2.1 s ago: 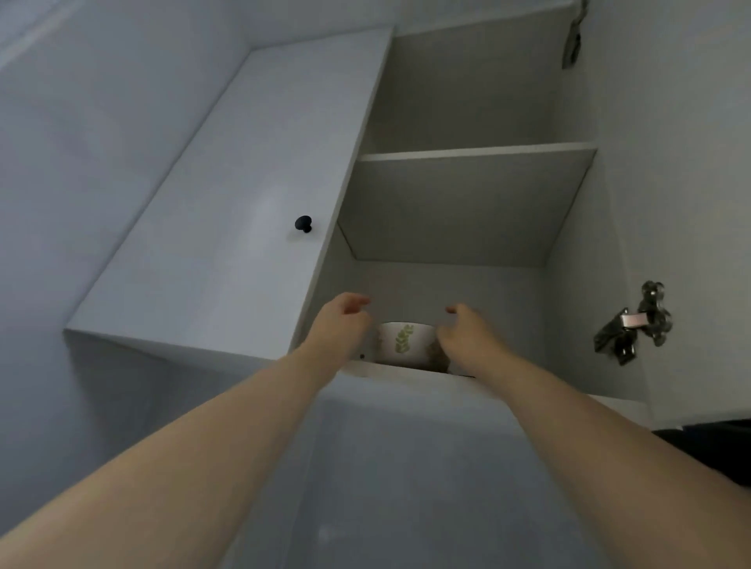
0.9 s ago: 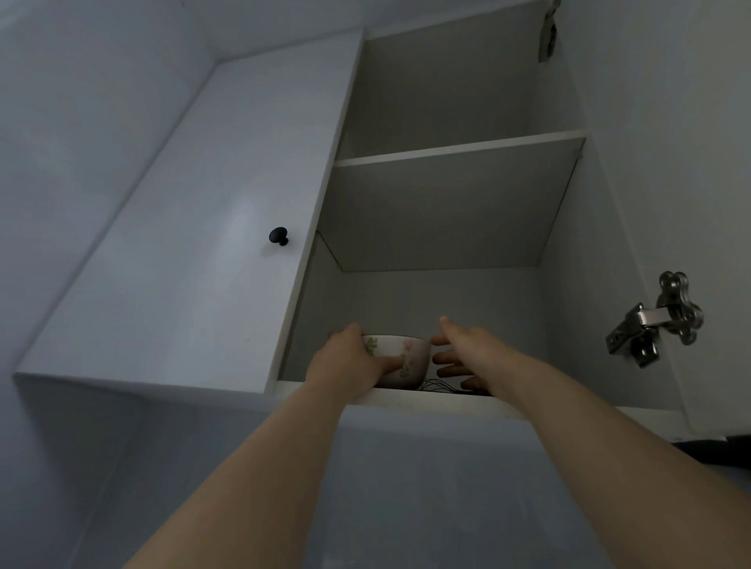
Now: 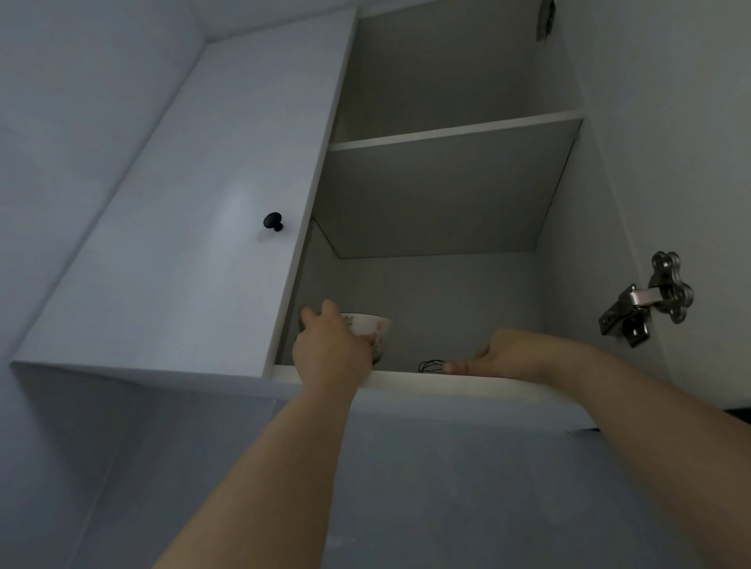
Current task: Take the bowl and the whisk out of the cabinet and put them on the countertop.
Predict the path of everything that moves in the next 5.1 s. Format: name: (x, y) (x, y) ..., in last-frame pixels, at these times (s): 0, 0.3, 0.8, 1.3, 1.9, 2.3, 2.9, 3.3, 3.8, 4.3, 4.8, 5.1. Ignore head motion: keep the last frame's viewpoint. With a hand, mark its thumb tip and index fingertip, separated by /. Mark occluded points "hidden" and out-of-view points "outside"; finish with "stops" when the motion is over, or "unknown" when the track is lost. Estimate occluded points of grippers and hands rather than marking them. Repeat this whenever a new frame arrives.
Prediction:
white floral ceramic bowl: (352, 338) (352, 340) (341, 347) (314, 335) stops
wire whisk with wooden handle: (440, 367) (440, 367) (440, 367) (453, 372) (478, 339) (501, 322) (511, 340) (512, 348) (560, 358) hidden hidden hidden
black round two-handled griddle pan: hidden hidden hidden hidden hidden hidden (489, 375) (472, 374) (473, 371) (452, 368) (447, 362) (446, 363)
left hand: (365, 333)/(334, 317) (364, 336)/(334, 319) (349, 342)/(321, 323) (355, 319)/(359, 294) (467, 355)/(427, 387) (469, 381)/(456, 377) (438, 367)/(439, 374) (407, 364)/(409, 377) (352, 366)/(376, 376) (373, 365)/(352, 377) (350, 351)/(345, 357) (348, 350)/(343, 356)
right hand: (438, 367)/(490, 377) (440, 371)/(492, 388) (448, 373)/(492, 388) (513, 371)/(526, 364) (522, 340)/(522, 340) (539, 326)/(537, 324) (544, 321)/(529, 315) (547, 330)/(535, 337) (598, 328)/(586, 330) (583, 358)/(586, 373) (570, 356)/(566, 358) (557, 339)/(537, 349)

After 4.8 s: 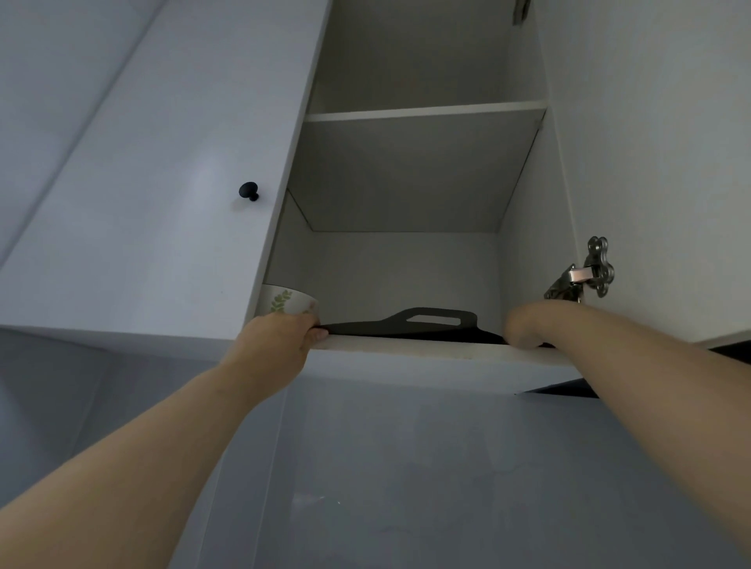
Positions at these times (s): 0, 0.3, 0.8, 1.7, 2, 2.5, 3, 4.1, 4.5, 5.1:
black round two-handled griddle pan: (411, 330) (410, 331) (398, 327) (393, 312) (396, 299) (399, 280) (415, 235) hidden hidden hidden
left hand: (322, 318)/(318, 324) (321, 316)/(316, 323) (320, 313)/(313, 325) (307, 301)/(309, 305) (307, 299)/(311, 302) (305, 282)/(311, 313) (307, 243)/(344, 299) unknown
right hand: (517, 326)/(514, 328) (506, 310)/(489, 319) (449, 333)/(465, 342) (433, 285)/(439, 289) (435, 266)/(440, 269) (444, 236)/(444, 243) (506, 265)/(480, 245) unknown

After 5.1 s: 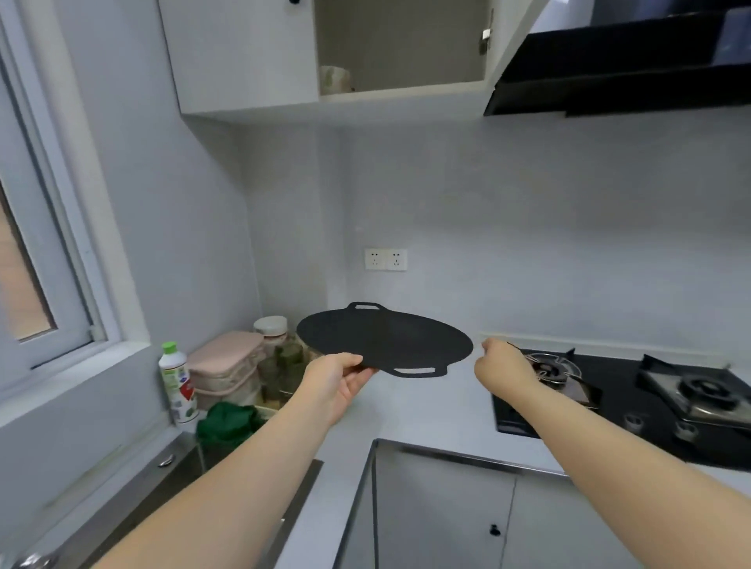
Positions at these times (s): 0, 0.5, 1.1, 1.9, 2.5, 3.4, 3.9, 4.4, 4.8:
black round two-handled griddle pan: (385, 339) (556, 382) outside outside outside outside outside outside outside
left hand: (362, 362)/(362, 348) (502, 406)/(508, 395) (717, 411)/(715, 406) outside outside outside outside outside outside
right hand: (487, 362)/(482, 358) (581, 418)/(570, 404) outside outside outside outside outside outside outside

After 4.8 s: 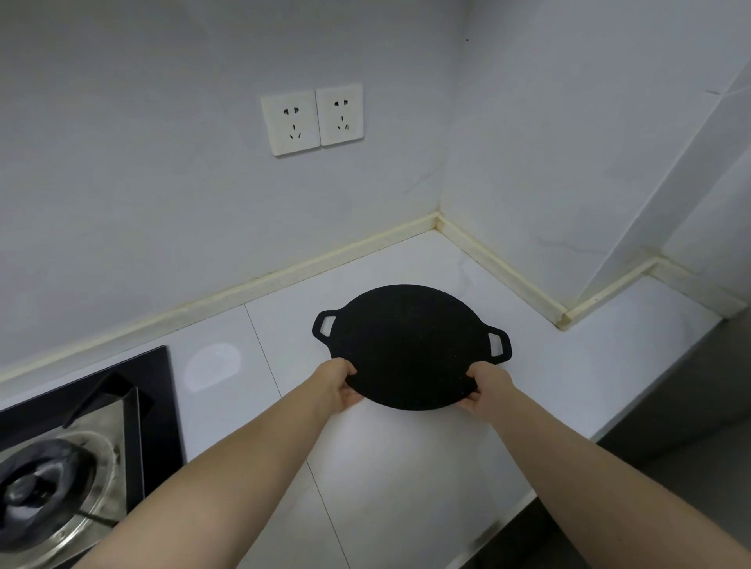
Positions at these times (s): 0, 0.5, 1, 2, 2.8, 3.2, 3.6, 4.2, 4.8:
black round two-handled griddle pan: (410, 346) (410, 351) (410, 353) (408, 431) hidden hidden hidden hidden hidden
left hand: (352, 379)/(355, 367) (353, 382)/(348, 381) (354, 388)/(348, 381) (134, 465)/(167, 422) unknown
right hand: (461, 378)/(462, 372) (471, 382)/(478, 384) (469, 387)/(475, 390) (262, 408)/(230, 409) unknown

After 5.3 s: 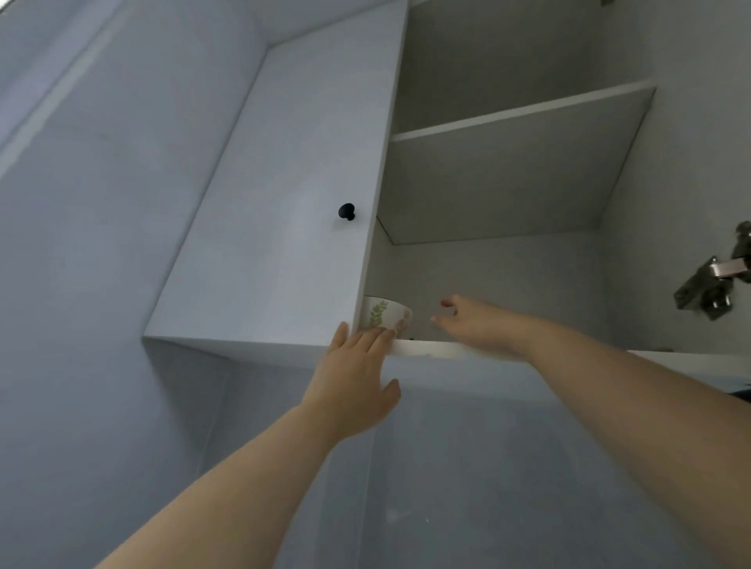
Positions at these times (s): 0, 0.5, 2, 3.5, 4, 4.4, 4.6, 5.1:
white floral ceramic bowl: (385, 317) (387, 313) (458, 299) (449, 284) (435, 285) (420, 333) (388, 386) (312, 540)
wire whisk with wooden handle: hidden hidden hidden (534, 262) (497, 230) (497, 275) (486, 313) (472, 476)
left hand: (400, 370)/(395, 318) (399, 377)/(400, 317) (440, 272)/(442, 292) (438, 262)/(415, 281) (416, 243)/(407, 275) (389, 276)/(407, 312) (351, 323)/(372, 362) (269, 482)/(287, 517)
right hand: (429, 316)/(441, 299) (404, 321)/(403, 320) (507, 311)/(496, 291) (574, 284)/(563, 273) (552, 262)/(543, 252) (565, 288)/(573, 298) (570, 323)/(574, 334) (529, 405)/(574, 397)

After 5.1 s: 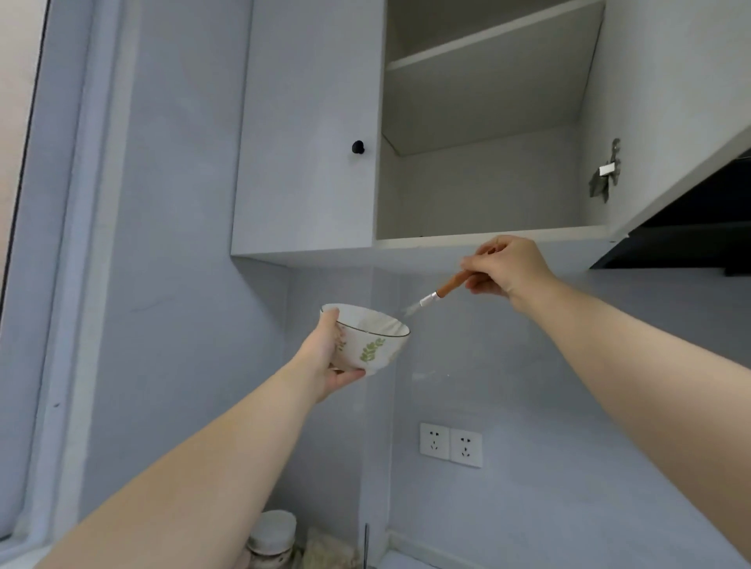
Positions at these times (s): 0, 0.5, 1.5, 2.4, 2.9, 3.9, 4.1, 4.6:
white floral ceramic bowl: (365, 339) (436, 415) outside hidden hidden hidden hidden hidden
wire whisk with wooden handle: (432, 297) (482, 372) hidden hidden hidden hidden hidden hidden
left hand: (343, 309)/(353, 327) (405, 383)/(409, 402) outside unknown
right hand: (460, 265)/(476, 258) (525, 321)/(532, 328) unknown

